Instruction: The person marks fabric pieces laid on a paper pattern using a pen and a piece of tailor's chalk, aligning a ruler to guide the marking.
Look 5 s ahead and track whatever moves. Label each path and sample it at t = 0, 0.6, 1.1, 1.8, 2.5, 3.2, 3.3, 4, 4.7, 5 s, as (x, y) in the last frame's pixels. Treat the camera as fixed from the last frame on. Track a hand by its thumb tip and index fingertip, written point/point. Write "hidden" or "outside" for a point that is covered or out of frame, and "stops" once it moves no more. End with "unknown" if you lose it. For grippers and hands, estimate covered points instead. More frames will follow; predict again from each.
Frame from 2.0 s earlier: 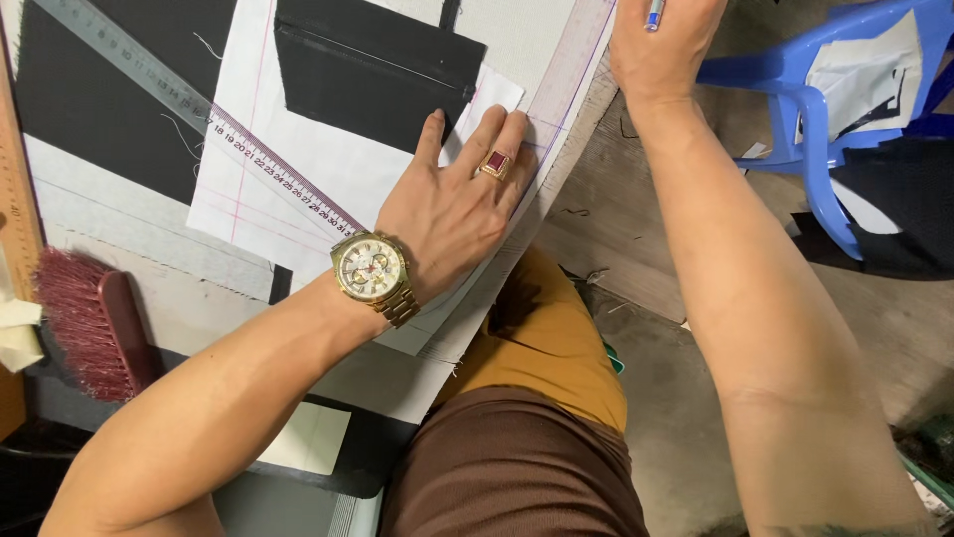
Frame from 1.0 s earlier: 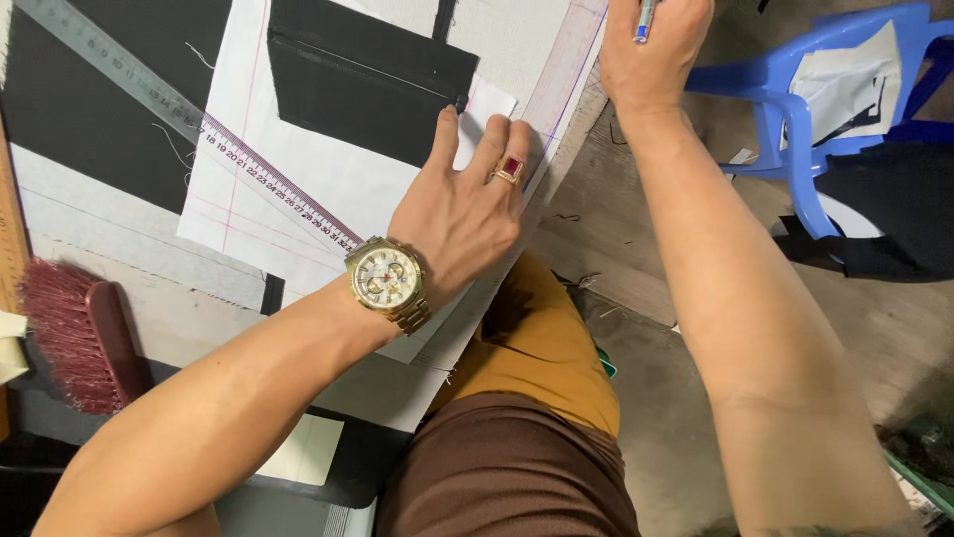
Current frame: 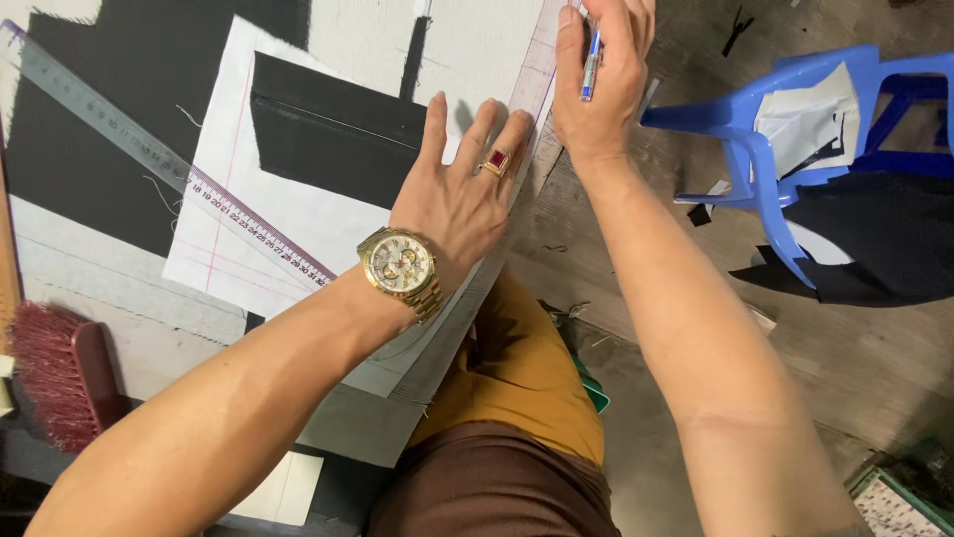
blue ballpoint pen: (593, 52) (593, 52) (604, 215) (493, 351) (479, 369) (517, 324) (521, 314) (512, 315) (562, 215) (599, 193)
left hand: (502, 204)/(524, 145) (497, 209)/(527, 155) (490, 237)/(530, 156) (495, 226)/(523, 178) (514, 221)/(529, 169) (503, 224)/(525, 165) (507, 220)/(526, 161) (498, 234)/(526, 165) (490, 235)/(526, 152) (475, 243)/(525, 153)
right hand: (578, 15)/(579, 12) (576, 17)/(575, 8) (578, 200)/(565, 192) (478, 328)/(487, 330) (459, 361)/(467, 360) (488, 314)/(497, 321) (494, 306)/(496, 310) (487, 298)/(499, 293) (535, 211)/(529, 218) (574, 185)/(554, 187)

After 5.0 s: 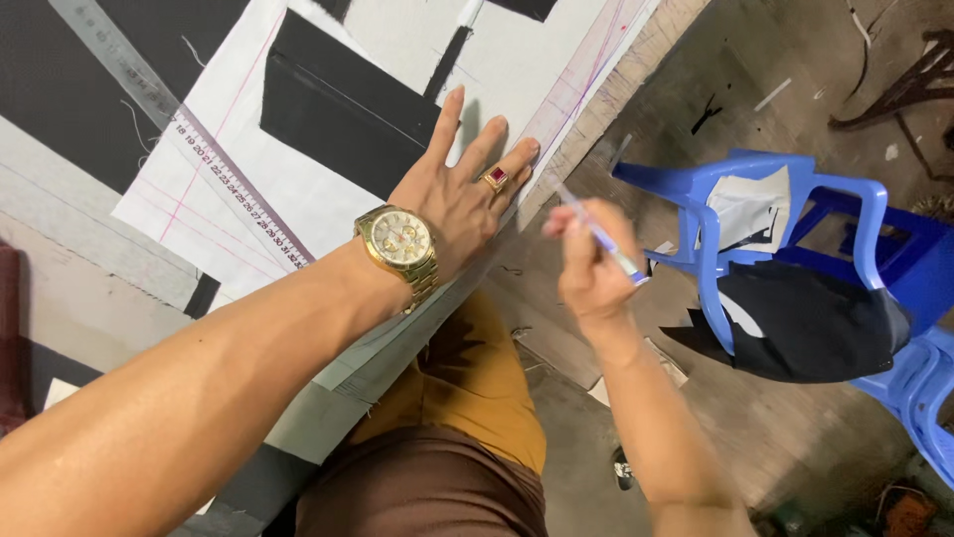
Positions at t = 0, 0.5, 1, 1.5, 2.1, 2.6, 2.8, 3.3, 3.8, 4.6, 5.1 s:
blue ballpoint pen: (599, 233) (570, 153) (586, 223) (595, 195) (555, 231) (573, 210) (521, 289) (445, 387) (589, 293) outside outside
clear curved ruler: (534, 142) (531, 123) (529, 133) (529, 134) (529, 135) (529, 133) (530, 135) (536, 131) (496, 134) (387, 71) outside
left hand: (467, 252)/(534, 179) (506, 197)/(517, 174) (507, 184)/(509, 166) (509, 184)/(520, 162) (501, 190)/(522, 163) (500, 191)/(525, 164) (497, 188)/(519, 163) (498, 181)/(508, 165) (396, 305)/(403, 262) (317, 94)/(290, 29) (616, 31)/(596, 6)
right hand: (578, 220)/(557, 218) (557, 147)/(551, 128) (565, 209)/(556, 207) (567, 188)/(561, 177) (537, 217)/(534, 212) (552, 190)/(549, 199) (488, 282)/(485, 272) (420, 376)/(421, 368) (569, 278)/(566, 265) outside outside

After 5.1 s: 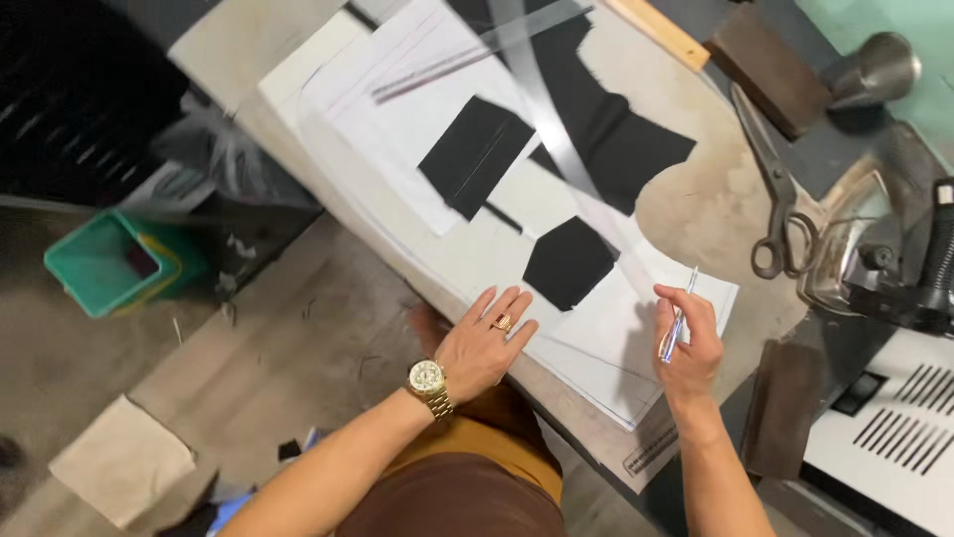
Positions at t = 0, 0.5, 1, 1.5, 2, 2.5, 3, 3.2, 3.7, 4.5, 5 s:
blue ballpoint pen: (678, 316) (652, 375) (582, 307) (574, 322) (574, 320) (600, 327) (595, 299) (596, 290) (556, 268) (423, 277) (426, 279)
left hand: (519, 339)/(533, 323) (581, 452)/(579, 428) (612, 447)/(626, 434) (618, 459)/(630, 446) (620, 463)/(630, 453) (620, 469)/(628, 453) (566, 473)/(583, 461) (496, 392)/(516, 381) (369, 162)/(392, 159) (398, 195)/(415, 197) (396, 202)/(417, 199)
right hand: (664, 299)/(659, 289) (630, 362)/(617, 366) (576, 311)/(574, 309) (578, 311)/(580, 314) (581, 316)/(579, 313) (592, 333)/(591, 326) (580, 306)/(580, 290) (581, 298)/(580, 279) (541, 258)/(552, 242) (427, 252)/(428, 253) (431, 251)/(424, 253)

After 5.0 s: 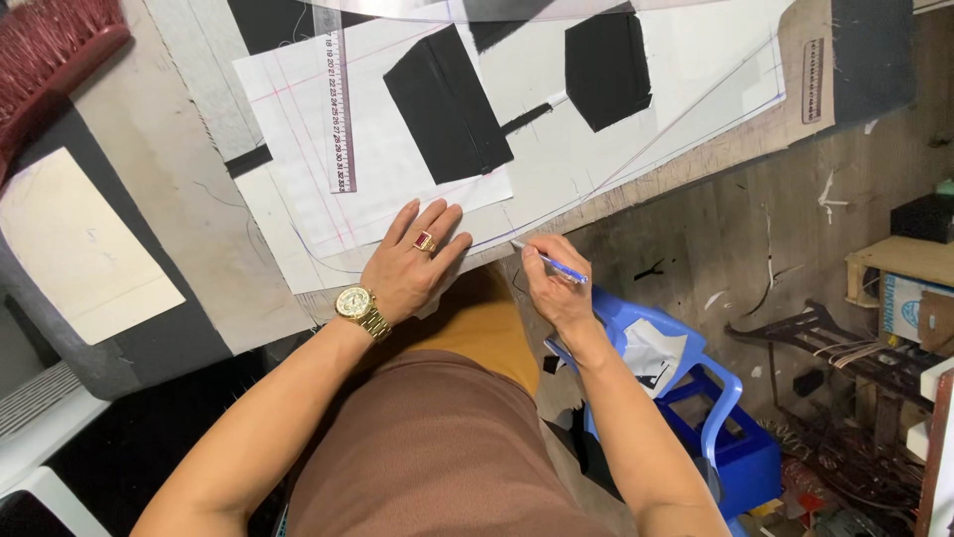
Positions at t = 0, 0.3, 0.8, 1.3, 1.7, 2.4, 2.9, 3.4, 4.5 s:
blue ballpoint pen: (550, 263) (544, 262) (545, 263) (549, 270) (516, 249) (450, 95) (451, 100) (450, 52) (447, 73)
clear straight ruler: (334, 30) (334, 30) (334, 30) (334, 30) (334, 30) (334, 30) (334, 30) (334, 30) (258, 199)
pink tailor's chalk: hidden hidden hidden hidden hidden hidden hidden outside (440, 207)
left hand: (461, 254)/(470, 234) (460, 253)/(469, 234) (459, 253)/(469, 235) (429, 269)/(435, 251) (291, 275)/(295, 256) outside outside outside (307, 295)/(316, 301)
right hand: (525, 245)/(523, 252) (521, 244)/(519, 249) (522, 247)/(520, 255) (518, 252)/(515, 253) (486, 236)/(484, 230) (455, 89)/(412, 53) (460, 86)/(418, 42) (357, 72)/(385, 40) (446, 215)/(428, 207)

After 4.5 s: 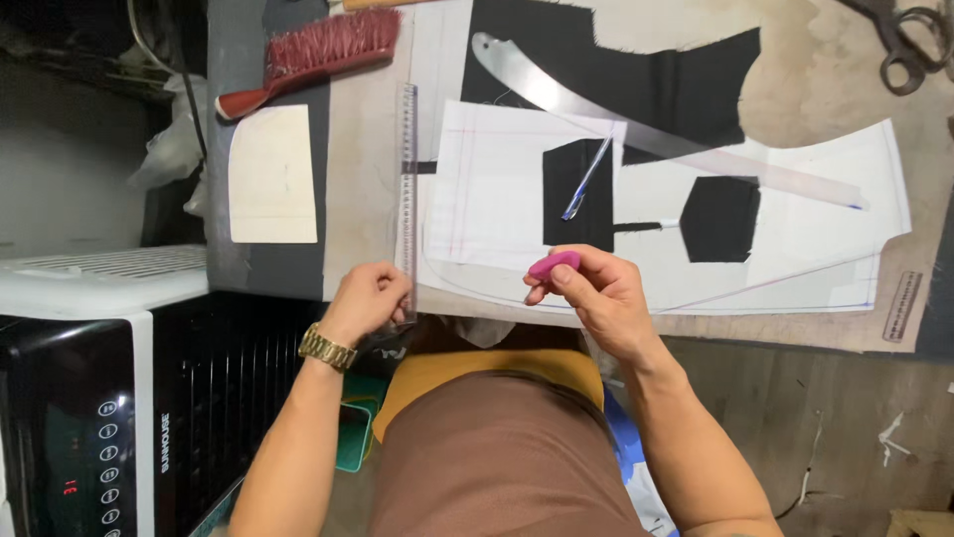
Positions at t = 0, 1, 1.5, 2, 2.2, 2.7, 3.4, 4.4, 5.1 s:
pink tailor's chalk: (555, 264) (452, 227) (455, 227) (455, 226) (455, 225) (452, 224) (428, 215) (453, 262) (431, 239)
left hand: (408, 285)/(410, 294) (413, 273)/(410, 224) (413, 272)/(411, 224) (413, 272)/(410, 223) (413, 272)/(410, 223) (412, 272)/(410, 223) (411, 271)/(408, 222) (404, 271)/(403, 222) (405, 248)/(409, 226)
right hand: (557, 271)/(545, 260) (447, 231)/(450, 222) (452, 232)/(457, 220) (453, 232)/(459, 221) (453, 231)/(459, 221) (449, 232)/(458, 221) (429, 219)/(436, 209) (454, 267)/(461, 260) (425, 241)/(429, 239)

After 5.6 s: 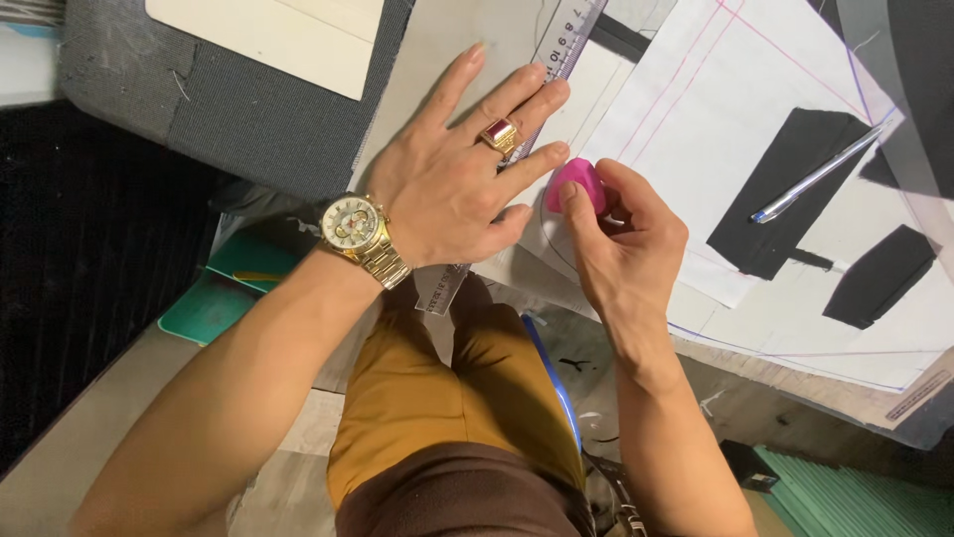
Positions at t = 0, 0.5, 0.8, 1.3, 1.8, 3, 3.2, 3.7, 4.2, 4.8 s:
clear straight ruler: (547, 75) (527, 134) stops
pink tailor's chalk: (575, 186) (571, 185) (571, 183) (569, 186) (566, 191) (560, 206) (560, 209) (560, 217) (560, 224) (564, 233)
right hand: (574, 188)/(580, 175) (569, 185)/(580, 169) (570, 183)/(581, 170) (567, 187)/(577, 174) (564, 192)/(568, 184) (556, 211)/(555, 205) (557, 213)/(556, 210) (553, 220)/(551, 219) (548, 225)/(547, 220) (550, 238)/(551, 226)

